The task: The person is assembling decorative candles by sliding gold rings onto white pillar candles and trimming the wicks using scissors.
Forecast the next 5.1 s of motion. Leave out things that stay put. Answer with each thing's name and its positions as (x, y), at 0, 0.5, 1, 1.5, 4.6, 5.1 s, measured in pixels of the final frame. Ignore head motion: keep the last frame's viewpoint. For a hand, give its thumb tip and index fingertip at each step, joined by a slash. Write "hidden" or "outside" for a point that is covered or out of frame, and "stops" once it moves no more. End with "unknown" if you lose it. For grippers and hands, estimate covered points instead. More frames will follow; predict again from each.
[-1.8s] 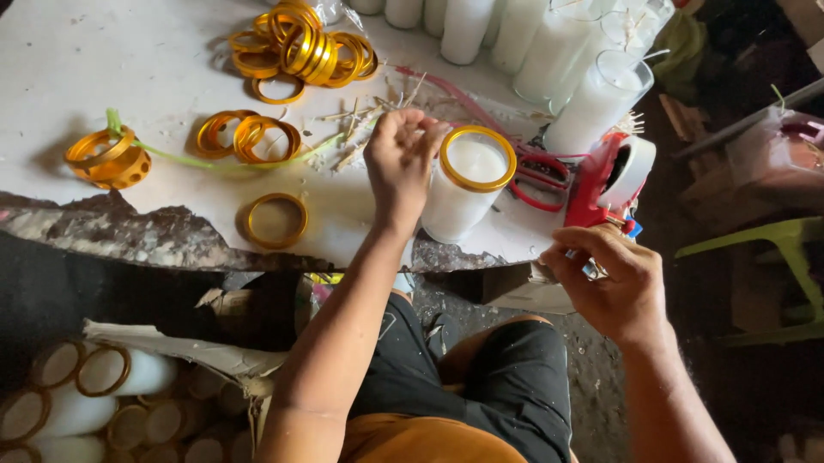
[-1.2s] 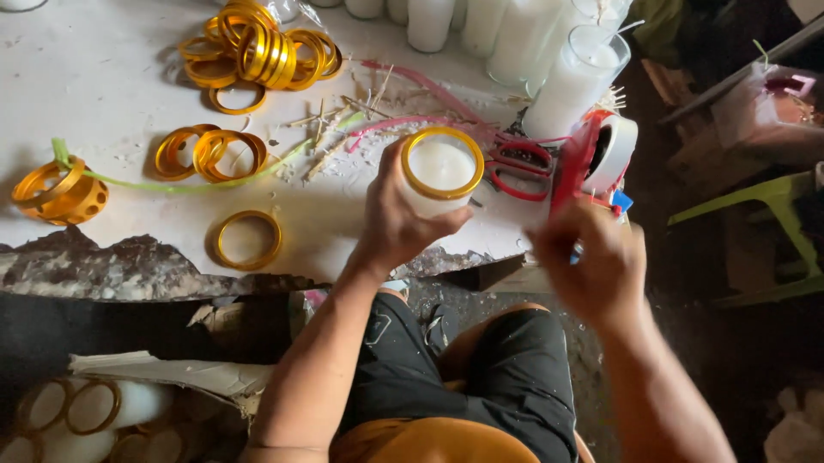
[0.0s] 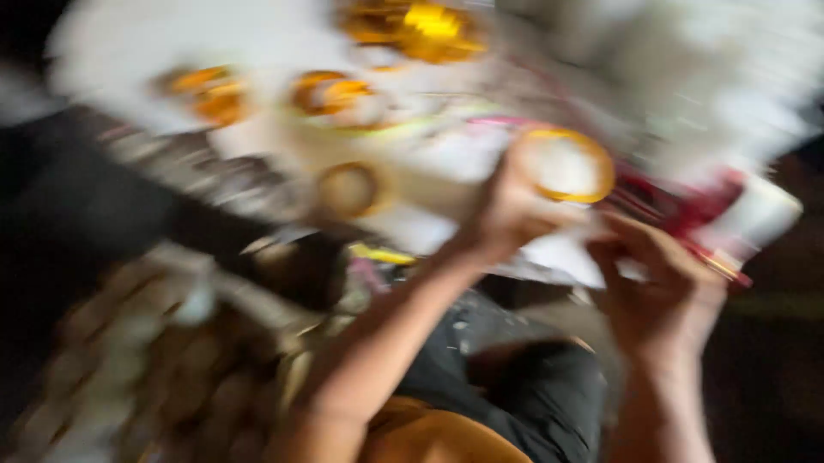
white glass candle with gold rim: (561, 174) (572, 182) (565, 181) (565, 185) (144, 307) (154, 309)
left hand: (584, 218)/(554, 133) (582, 227)/(564, 125) (592, 235)/(562, 117) (590, 233)/(557, 132) (179, 300)/(109, 317) (188, 307)/(137, 319)
right hand: (596, 241)/(605, 217) (602, 199)/(635, 202) (599, 197)/(611, 175) (566, 200)/(561, 183) unknown

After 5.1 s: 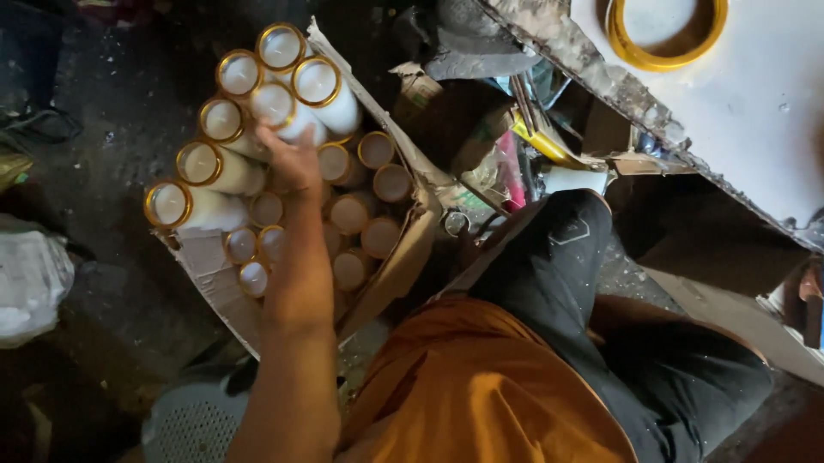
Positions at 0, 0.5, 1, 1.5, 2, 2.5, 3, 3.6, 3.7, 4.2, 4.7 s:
white glass candle with gold rim: (283, 113) (307, 141) stops
left hand: (313, 123)/(263, 117) (317, 125)/(251, 117) outside outside outside outside outside outside outside outside outside

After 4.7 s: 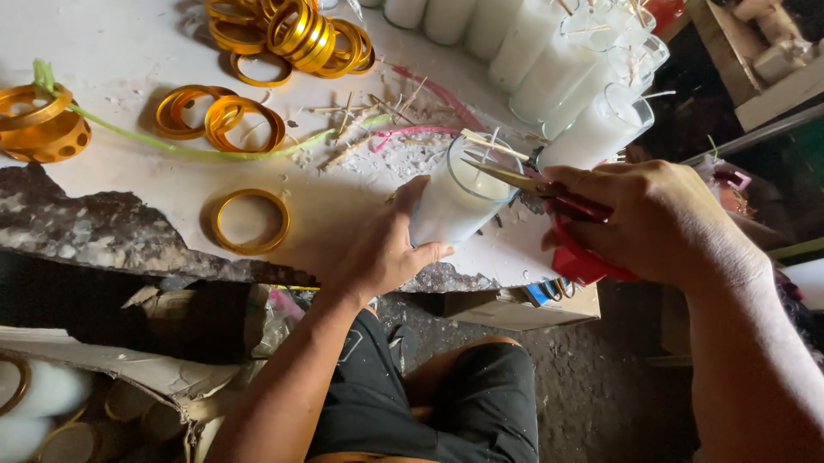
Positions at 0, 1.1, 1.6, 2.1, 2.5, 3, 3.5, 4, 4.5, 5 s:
white glass candle: (463, 193) (461, 183) (461, 183) (466, 192) (372, 239) (351, 257) (354, 260) (353, 259) (354, 254) (364, 253)
gold ring: (250, 221) (250, 221) (408, 288) (473, 309) (494, 240) (423, 237) (376, 253) (423, 230) (483, 182) (373, 247)
red-handled scissors: (554, 199) (503, 226) (528, 229) stops
left hand: (447, 250)/(432, 187) (364, 228)/(347, 198) (413, 322)/(411, 316) (497, 201)/(521, 128) (383, 302)/(320, 227) (355, 322)/(294, 272) (357, 321)/(300, 272) (357, 318)/(301, 272) (368, 317)/(312, 267) (375, 317)/(305, 259)
right hand: (557, 218)/(547, 175) (506, 223)/(520, 195) (446, 298)/(432, 274) (489, 337)/(501, 279) (493, 277)/(525, 218) (417, 290)/(455, 219) (400, 286)/(431, 216) (429, 240)/(469, 187) (458, 216)/(500, 163) (407, 266)/(426, 228)

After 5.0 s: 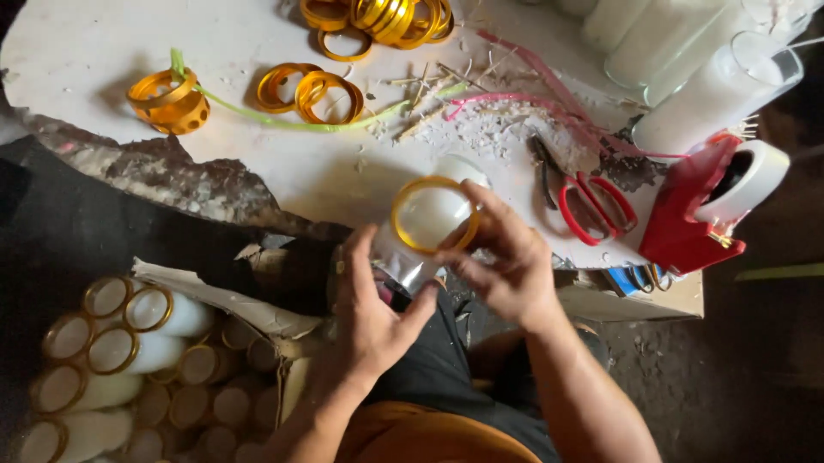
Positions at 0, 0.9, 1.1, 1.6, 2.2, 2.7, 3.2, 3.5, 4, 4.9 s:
white glass candle: (429, 221) (447, 236) (452, 241) (423, 262) (400, 287) (403, 282) (468, 220) (527, 192) (535, 191) (538, 194)
gold ring: (435, 215) (497, 210) (569, 159) (586, 170) (482, 261) (508, 243) (635, 200) (660, 188) (551, 151) (561, 157)
left hand: (434, 282)/(372, 222) (436, 293)/(391, 237) (445, 301)/(393, 238) (396, 311)/(366, 256) (341, 331)/(353, 277) (343, 324)/(375, 273) (454, 259)/(427, 146) (538, 224)/(562, 91) (554, 214)/(531, 107) (543, 205)/(550, 110)
right hand: (468, 235)/(490, 197) (501, 229)/(548, 170) (491, 228)/(526, 162) (566, 203)/(632, 153) (490, 290)/(521, 195) (511, 274)/(554, 188) (655, 204)/(688, 167) (676, 172)/(677, 148) (569, 121)/(564, 103) (588, 133)/(574, 112)

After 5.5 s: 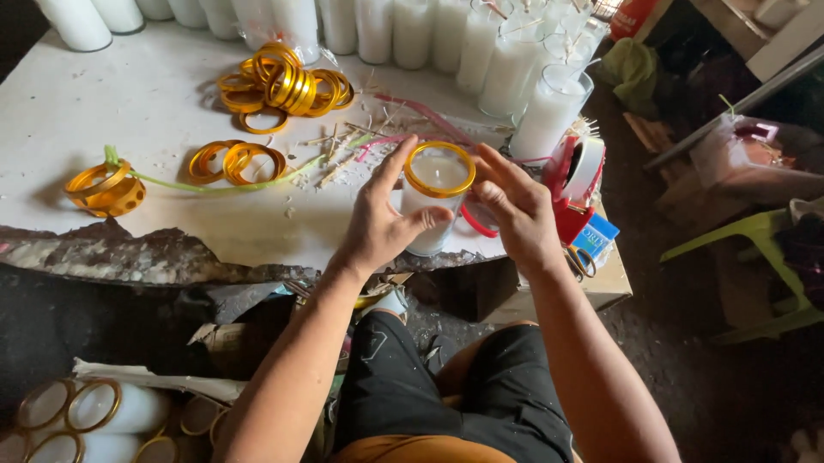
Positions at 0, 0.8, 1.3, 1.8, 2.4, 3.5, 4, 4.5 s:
white glass candle: (434, 199) (434, 190) (434, 190) (434, 190) (434, 190) (434, 190) (434, 190) (449, 179)
red tape dispenser: (574, 183) (574, 183) (573, 187) (543, 191) stops
left hand: (454, 220)/(410, 136) (438, 231)/(400, 154) (572, 288)/(577, 257) (569, 275)/(567, 257) (537, 217)/(577, 238) (389, 198)/(389, 194) (403, 155)/(394, 160) (476, 209)/(430, 128)
right hand: (477, 181)/(479, 142) (507, 231)/(510, 210) (569, 191)/(603, 171) (550, 213)/(587, 173) (604, 381)/(658, 348) (543, 244)/(550, 239) (540, 237)/(543, 228) (519, 264)/(530, 239)

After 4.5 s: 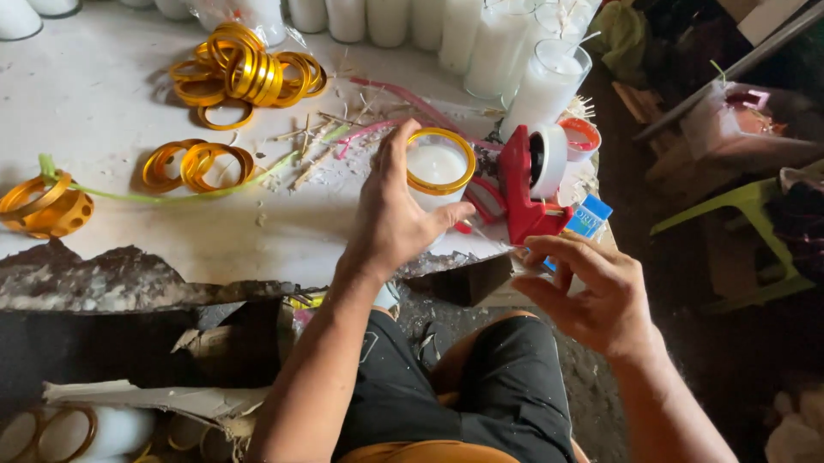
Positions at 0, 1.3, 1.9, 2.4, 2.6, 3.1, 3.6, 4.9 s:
white glass candle: (435, 177) (406, 208) (412, 207) (421, 193) stops
gold ring: (438, 161) (408, 181) (415, 180) (425, 168) (424, 159) stops
left hand: (466, 211)/(410, 122) (421, 232)/(444, 159) (429, 251)/(433, 105) (445, 221)/(414, 126) (440, 215)/(413, 119) (568, 282)/(569, 266) (545, 223)/(563, 238) (381, 161)/(369, 162)
right hand: (517, 276)/(529, 249) (467, 211)/(477, 208) (450, 199)/(442, 126) (458, 159)/(447, 126) (460, 163)/(455, 130) (557, 192)/(574, 166) (576, 415)/(612, 401) (532, 243)/(526, 239)

